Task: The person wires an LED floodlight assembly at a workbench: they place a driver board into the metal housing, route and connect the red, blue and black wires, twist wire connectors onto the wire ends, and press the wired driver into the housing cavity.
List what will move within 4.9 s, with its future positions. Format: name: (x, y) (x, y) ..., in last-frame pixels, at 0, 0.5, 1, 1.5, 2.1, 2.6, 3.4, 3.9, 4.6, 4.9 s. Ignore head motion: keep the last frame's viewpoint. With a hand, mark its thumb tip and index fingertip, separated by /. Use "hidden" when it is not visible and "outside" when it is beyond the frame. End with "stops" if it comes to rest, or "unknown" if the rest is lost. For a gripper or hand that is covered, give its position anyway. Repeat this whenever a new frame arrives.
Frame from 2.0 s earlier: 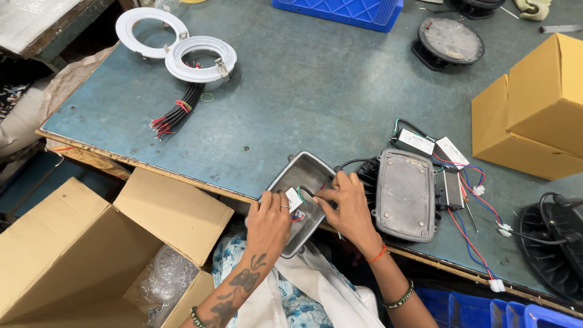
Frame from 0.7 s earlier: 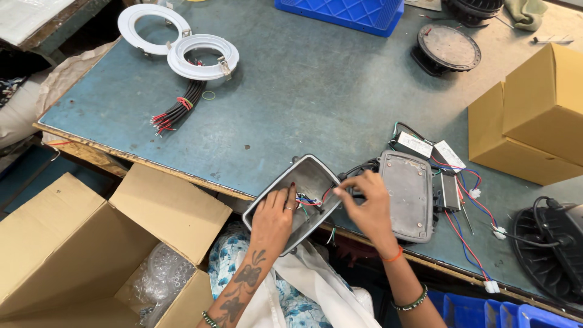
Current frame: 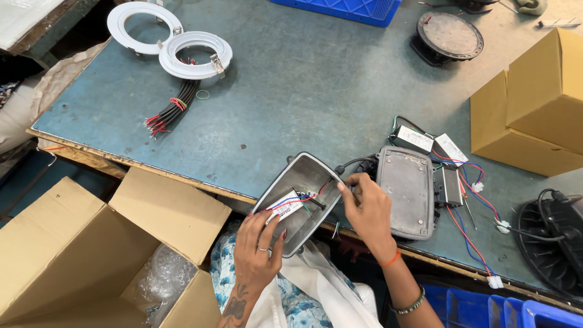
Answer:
grey metal housing: (297, 202) (294, 197) (284, 182) stops
white LED driver with red and blue wires: (284, 207) (275, 195) (275, 195) (274, 186) (285, 184) (287, 187) (290, 189) (294, 187) (294, 187) (280, 189)
black sleeved driver cable: (318, 203) (320, 203) (325, 208) (327, 207) (326, 201) (327, 205) (332, 207) stops
left hand: (281, 234)/(276, 215) (307, 236)/(307, 221) (291, 214)/(297, 197) (283, 200)/(286, 185) (290, 198)/(284, 174) (295, 195)/(289, 173) (299, 198)/(290, 179) (300, 196)/(292, 176) (297, 196)/(292, 175) (311, 213)/(322, 200)
right hand: (342, 184)/(349, 184) (334, 216)/(333, 211) (330, 217)/(332, 214) (336, 217)/(337, 213) (332, 214)/(335, 212) (334, 218)/(338, 216) (341, 220)/(344, 217) (339, 220)/(342, 217) (342, 219)/(342, 214) (359, 248)/(353, 239)

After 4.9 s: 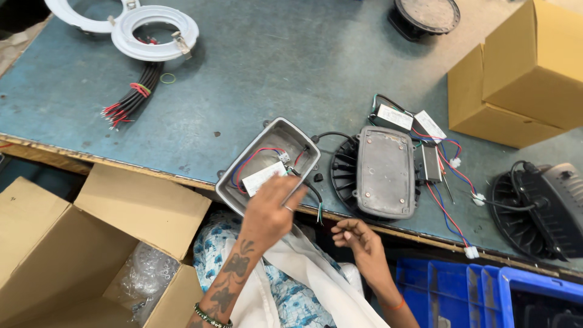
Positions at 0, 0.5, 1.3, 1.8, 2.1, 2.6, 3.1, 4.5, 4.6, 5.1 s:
black sleeved driver cable: (317, 195) (340, 215) (331, 207) (328, 202) (324, 199) (336, 203) (341, 186) (327, 181) (330, 180) (338, 175)
left hand: (294, 201)/(304, 187) (325, 213)/(337, 211) (324, 208)/(331, 204) (324, 202)/(326, 200) (322, 194)/(334, 195) (333, 202)/(340, 199) (338, 191)/(341, 185) (321, 181)/(323, 174) (318, 182)/(321, 174) (325, 177)/(327, 171)
right hand: (344, 231)/(338, 223) (354, 225)/(347, 220) (337, 206)/(337, 204) (340, 208)/(339, 197) (345, 202)/(343, 193) (347, 205)/(349, 198) (350, 190)/(351, 188) (341, 181)/(345, 179) (335, 181)/(339, 180) (343, 172)/(348, 178)

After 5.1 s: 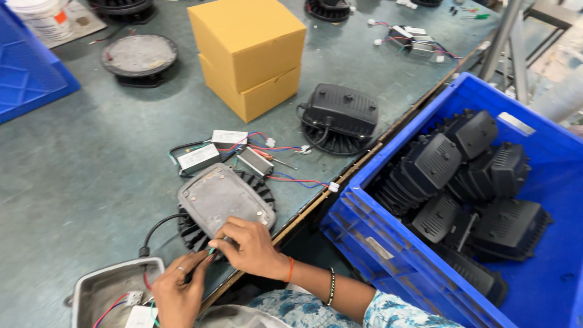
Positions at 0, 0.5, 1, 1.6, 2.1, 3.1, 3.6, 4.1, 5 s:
black sleeved driver cable: (205, 256) (202, 257) (200, 260) (207, 252) (194, 272) (213, 292) (234, 269) (215, 264) (214, 272)
left hand: (206, 258)/(203, 252) (207, 255)/(204, 248) (209, 254)/(205, 249) (212, 252)/(208, 248) (203, 262)/(195, 253) (199, 313)/(204, 290) (230, 282)/(233, 266) (218, 265)/(218, 255) (222, 260)/(220, 254)
right hand: (211, 244)/(220, 242) (213, 242)/(220, 240) (244, 207)/(234, 215) (229, 222)/(231, 211) (239, 211)/(229, 208) (230, 225)/(222, 221) (248, 219)/(240, 217) (245, 228)/(222, 224) (224, 235)/(199, 242)

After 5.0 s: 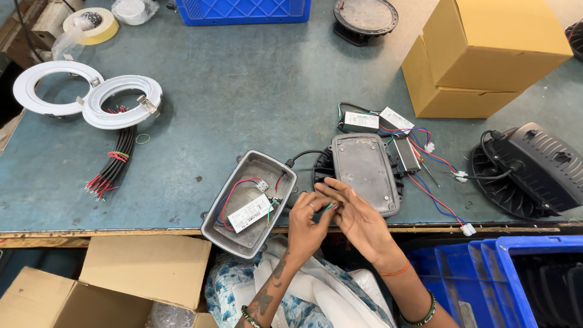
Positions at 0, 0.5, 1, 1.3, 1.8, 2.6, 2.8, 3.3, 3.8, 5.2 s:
left hand: (333, 208)/(334, 202) (330, 204)/(331, 199) (327, 211)/(332, 192) (327, 213)/(327, 205) (322, 210)/(324, 203) stops
right hand: (351, 190)/(327, 182) (339, 206)/(335, 196) stops

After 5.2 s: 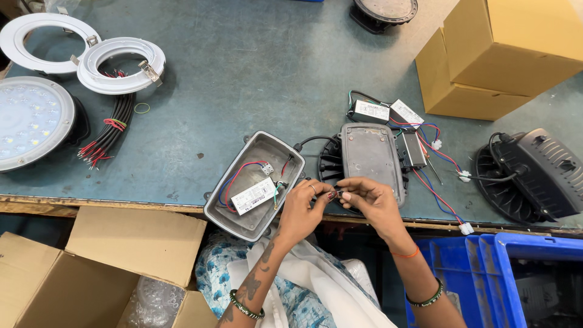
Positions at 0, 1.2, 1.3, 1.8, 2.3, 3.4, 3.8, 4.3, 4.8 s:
black sleeved driver cable: (328, 195) (340, 192) (340, 192) (326, 194) (327, 194) (336, 187) (333, 189) (333, 190) (323, 195)
left hand: (330, 195)/(332, 193) (329, 196)/(337, 188) (331, 196)/(338, 188) (331, 195)/(334, 190) (333, 193)/(335, 191) (331, 186)/(335, 181) (333, 188)/(336, 181) (330, 190)/(336, 185) (332, 196)/(325, 179)

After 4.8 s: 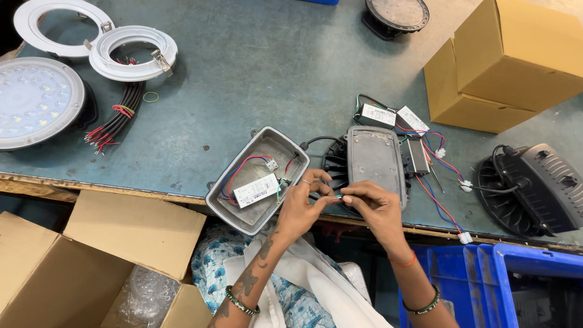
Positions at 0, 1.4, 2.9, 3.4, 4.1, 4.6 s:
black sleeved driver cable: (324, 197) (331, 210) (324, 205) (329, 206) (328, 201) (323, 199)
left hand: (333, 198)/(327, 181) (340, 211)/(335, 202) (331, 208)/(331, 202) (332, 207)/(331, 201) (315, 206)/(323, 194) (315, 202)/(320, 194)
right hand: (347, 199)/(343, 191) (348, 204)/(351, 202) (360, 195)/(364, 193) (345, 208)/(340, 200) (355, 209)/(348, 194) (331, 203)/(333, 197)

